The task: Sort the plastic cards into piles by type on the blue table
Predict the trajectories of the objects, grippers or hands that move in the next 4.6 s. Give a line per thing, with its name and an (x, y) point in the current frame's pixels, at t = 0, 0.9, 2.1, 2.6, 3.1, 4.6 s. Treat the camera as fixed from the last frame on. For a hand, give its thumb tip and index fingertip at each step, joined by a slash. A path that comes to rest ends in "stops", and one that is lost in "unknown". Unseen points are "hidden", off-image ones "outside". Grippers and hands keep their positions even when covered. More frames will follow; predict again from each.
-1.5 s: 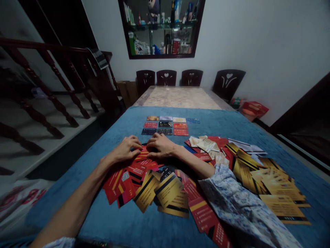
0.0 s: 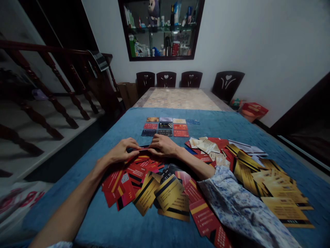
red plastic card: (145, 148) (143, 143) (144, 143) (146, 140) (160, 134) (181, 132)
left hand: (139, 152)/(141, 152) (136, 145)/(140, 141) (139, 149)/(142, 138) (142, 146)/(144, 137) (154, 140)/(157, 132) (174, 136)/(175, 135)
right hand: (148, 150)/(149, 151) (150, 143)/(146, 139) (153, 146)/(149, 137) (156, 143)/(152, 137) (168, 138)/(165, 133) (186, 137)/(185, 131)

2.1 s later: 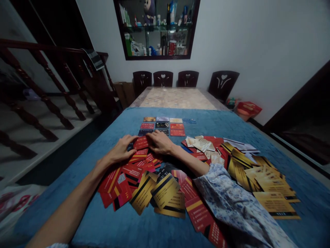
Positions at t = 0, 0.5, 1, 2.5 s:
red plastic card: (141, 143) (143, 140) (156, 134) (177, 131)
left hand: (136, 149)/(139, 138) (139, 146)/(141, 137) (151, 140)/(154, 132) (170, 135)/(171, 135)
right hand: (150, 146)/(146, 137) (153, 143)/(149, 137) (165, 138)/(162, 132) (182, 136)/(181, 131)

